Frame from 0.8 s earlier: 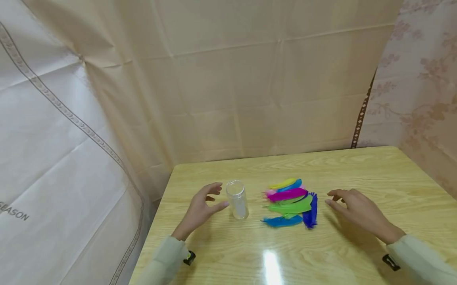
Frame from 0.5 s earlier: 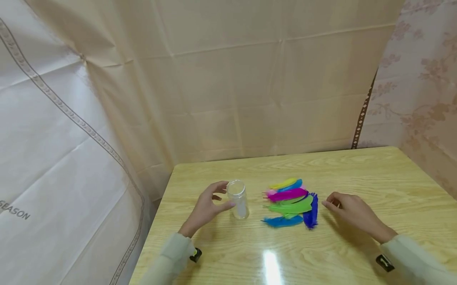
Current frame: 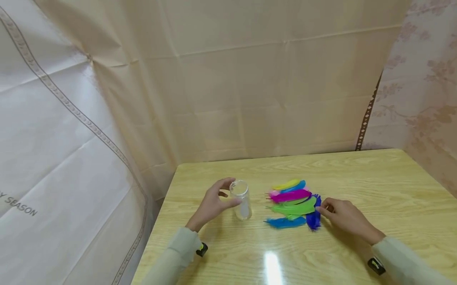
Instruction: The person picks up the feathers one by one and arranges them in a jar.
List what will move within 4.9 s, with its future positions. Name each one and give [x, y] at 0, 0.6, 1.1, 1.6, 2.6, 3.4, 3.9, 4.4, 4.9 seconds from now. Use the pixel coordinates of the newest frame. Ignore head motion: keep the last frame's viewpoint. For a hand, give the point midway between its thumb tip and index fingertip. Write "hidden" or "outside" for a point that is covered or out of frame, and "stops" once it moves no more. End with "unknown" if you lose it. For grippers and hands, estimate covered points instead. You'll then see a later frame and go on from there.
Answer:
lime green feather: [295, 210] [295, 210] [295, 210] [294, 210] [299, 206] [299, 207] [298, 203] [299, 198] [299, 195]
right hand: [318, 211] [315, 211] [315, 211] [310, 209] [317, 201] [317, 201] [316, 195] [318, 190] [317, 186]

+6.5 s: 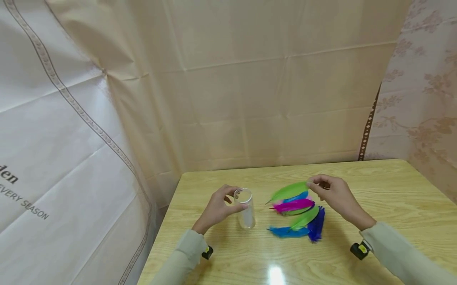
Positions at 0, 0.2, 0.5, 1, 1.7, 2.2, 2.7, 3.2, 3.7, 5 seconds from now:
lime green feather: [289, 192] [287, 189] [283, 187] [276, 181] [266, 180] [259, 182] [252, 187] [248, 191] [244, 195] [246, 201]
right hand: [308, 183] [306, 181] [302, 179] [297, 174] [286, 171] [276, 174] [268, 179] [262, 181] [252, 184] [250, 186]

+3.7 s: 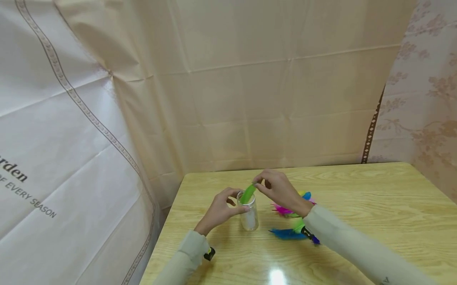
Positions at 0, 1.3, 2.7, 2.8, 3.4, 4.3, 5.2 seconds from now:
magenta feather: [285, 210] [285, 210] [285, 210] [285, 210] [285, 210] [291, 209] [299, 204]
right hand: [254, 185] [253, 188] [304, 196] [306, 196] [313, 199] [308, 208] [315, 201]

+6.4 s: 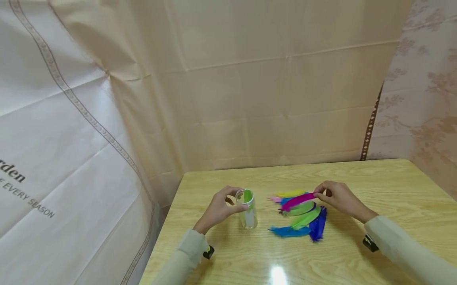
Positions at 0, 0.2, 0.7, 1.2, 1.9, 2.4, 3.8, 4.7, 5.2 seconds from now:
magenta feather: [298, 201] [298, 200] [297, 198] [295, 196] [292, 192] [289, 191] [280, 178] [271, 175] [269, 174]

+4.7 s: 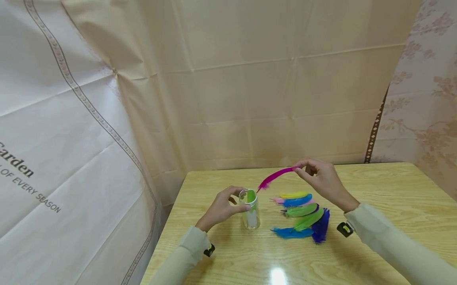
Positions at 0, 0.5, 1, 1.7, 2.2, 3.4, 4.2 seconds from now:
magenta feather: [275, 175] [273, 174] [269, 173] [261, 181] [257, 184] [248, 195] [247, 201]
right hand: [296, 170] [293, 168] [292, 167] [280, 174] [273, 177] [256, 185] [248, 191]

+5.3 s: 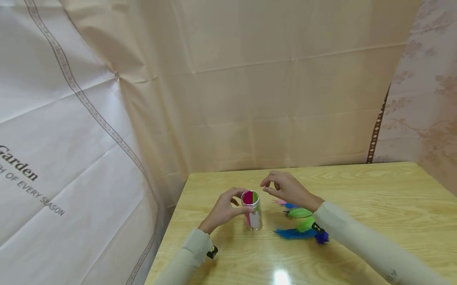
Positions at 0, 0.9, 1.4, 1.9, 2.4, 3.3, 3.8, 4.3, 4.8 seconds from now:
light blue feather: [291, 206] [291, 206] [291, 206] [291, 206] [291, 206] [291, 206] [298, 204] [301, 200] [303, 199]
right hand: [263, 189] [294, 196] [310, 202] [316, 205] [317, 206] [312, 197] [312, 202] [314, 196] [315, 192]

